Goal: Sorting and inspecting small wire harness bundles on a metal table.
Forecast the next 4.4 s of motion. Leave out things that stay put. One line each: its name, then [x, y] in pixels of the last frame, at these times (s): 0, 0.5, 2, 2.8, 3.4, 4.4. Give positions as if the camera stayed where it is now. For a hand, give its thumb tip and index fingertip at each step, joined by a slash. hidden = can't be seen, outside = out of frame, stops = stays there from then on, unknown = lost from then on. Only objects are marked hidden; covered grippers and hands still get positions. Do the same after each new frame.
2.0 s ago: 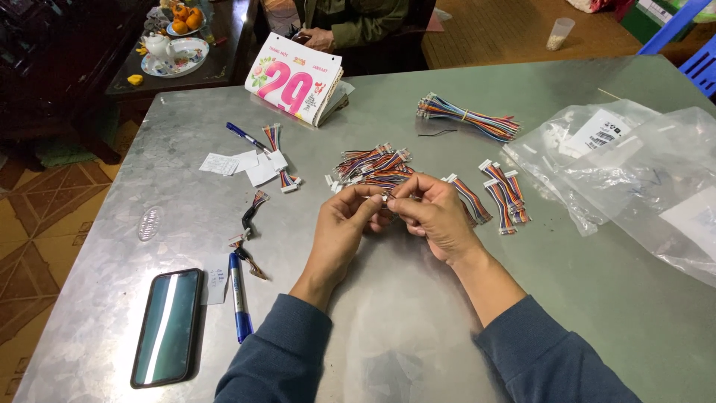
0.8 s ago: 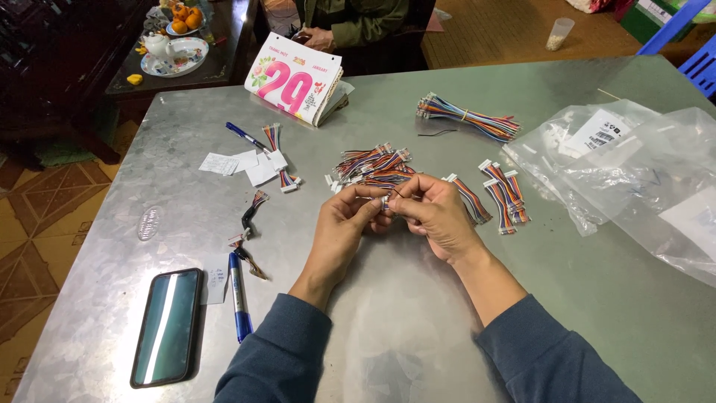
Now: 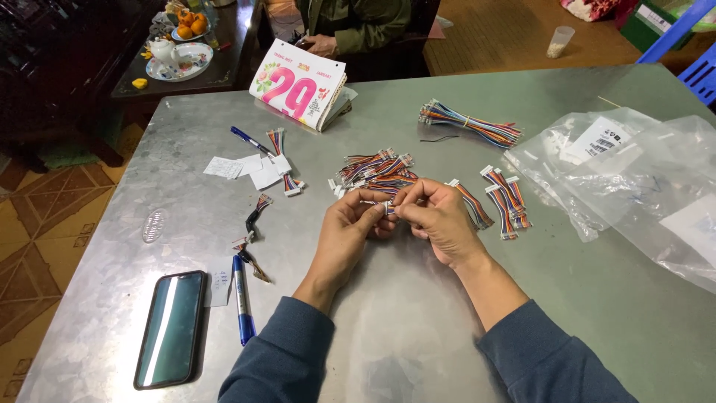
multicolored wire harness with white connectors: [389, 208] [391, 203] [463, 206] stops
multicolored wire harness with white connectors: hidden hidden [401, 177] [383, 182] [390, 192] [394, 192]
left hand: [382, 207]/[388, 195] [383, 201]/[386, 189] [375, 203]/[378, 194] [381, 201]/[382, 198] [391, 212]/[391, 212] [376, 208]/[377, 197]
right hand: [393, 212]/[402, 210] [394, 207]/[402, 202] [402, 194]/[402, 187] [385, 198]/[390, 200] [383, 197]/[388, 198] [398, 201]/[398, 194]

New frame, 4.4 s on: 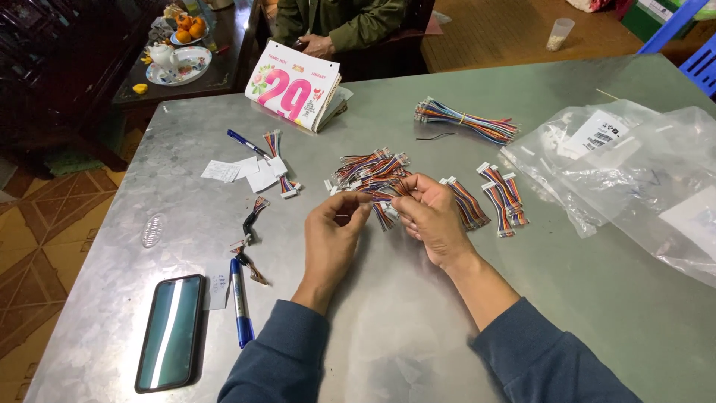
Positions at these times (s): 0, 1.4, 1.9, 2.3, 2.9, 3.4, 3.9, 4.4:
left hand: [370, 208]/[372, 198] [364, 200]/[369, 183] [369, 204]/[375, 191] stops
right hand: [392, 201]/[392, 195] [378, 210]/[383, 205] [377, 214]/[380, 207] [379, 209]/[380, 209] [385, 207]/[386, 202] [384, 210]/[386, 206] [375, 216]/[382, 211] [386, 210]/[387, 204]

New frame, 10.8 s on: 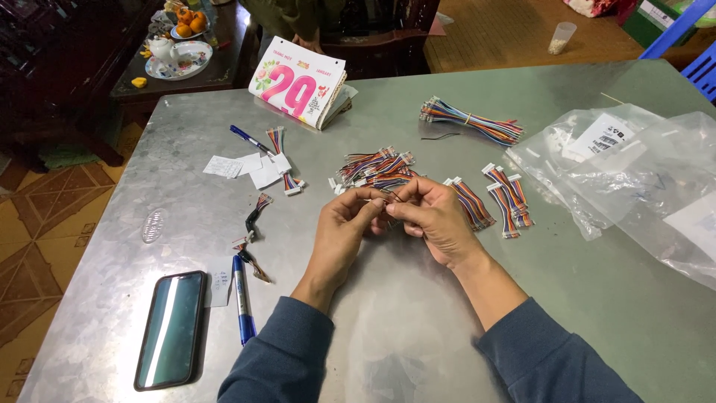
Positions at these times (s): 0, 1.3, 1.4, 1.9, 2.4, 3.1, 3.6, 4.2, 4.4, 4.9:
multicolored wire harness with white connectors: [390, 198] [387, 201] [387, 202] [388, 204] [385, 205] [379, 208] [378, 210] [385, 188] [446, 193] [479, 204]
left hand: [380, 200]/[385, 193] [376, 205]/[383, 193] [376, 207]/[382, 194] [379, 208]/[383, 193] [379, 207]/[384, 193] [379, 209]/[384, 196] [380, 208]/[387, 195] [363, 198]/[367, 183] [337, 201]/[347, 187] [344, 210]/[354, 200]
right hand: [387, 210]/[397, 205] [388, 208]/[398, 201] [389, 205]/[398, 201] [391, 212]/[402, 208] [389, 211]/[399, 206] [392, 205]/[399, 205] [391, 212]/[398, 210] [419, 194]/[424, 190] [444, 187]/[446, 183] [412, 208]/[412, 196]

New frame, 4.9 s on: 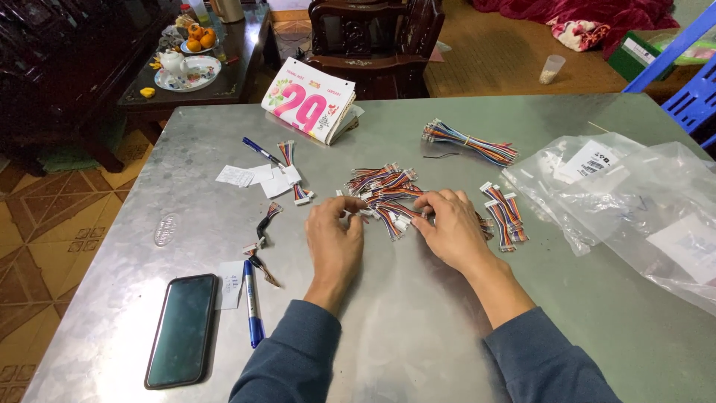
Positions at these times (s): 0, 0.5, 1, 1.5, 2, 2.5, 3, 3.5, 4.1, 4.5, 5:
multicolored wire harness with white connectors: [394, 196] [400, 194] [409, 198] [401, 199] [427, 196] [419, 201] [412, 208] stops
left hand: [354, 220]/[365, 211] [379, 233]/[384, 229] [385, 217]/[388, 219] [389, 213]/[390, 221] [403, 244]/[402, 238] [379, 209]/[387, 200] [380, 209]/[385, 196] [383, 214]/[386, 203] [390, 208]/[391, 205] [390, 218]/[391, 202] [390, 219]/[394, 200]
right hand: [417, 221]/[417, 210] [426, 204]/[422, 196] [404, 207]/[407, 213] [406, 204]/[409, 204] [416, 197]/[417, 198] [402, 213]/[407, 210] [395, 219]/[398, 214] [393, 220]/[397, 217] [391, 216]/[395, 214] [402, 216]/[408, 211] [400, 222]/[411, 218]

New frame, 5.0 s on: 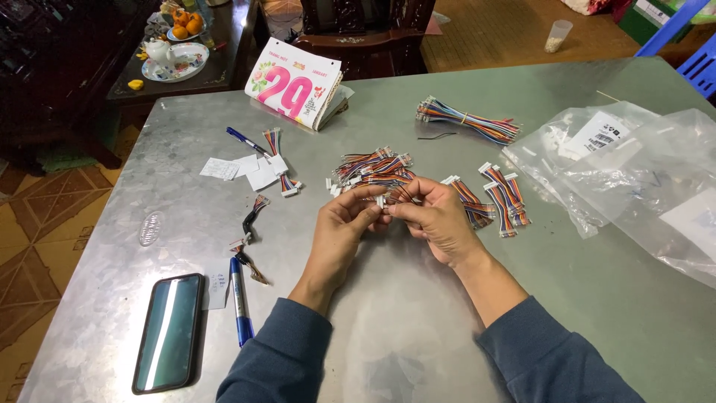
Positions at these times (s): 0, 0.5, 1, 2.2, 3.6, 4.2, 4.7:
right hand: [389, 211]/[400, 206] [382, 211]/[384, 207] [383, 205]/[389, 201] [391, 209]/[399, 202] [389, 210]/[400, 204] [385, 209]/[394, 204] [382, 211]/[393, 203]

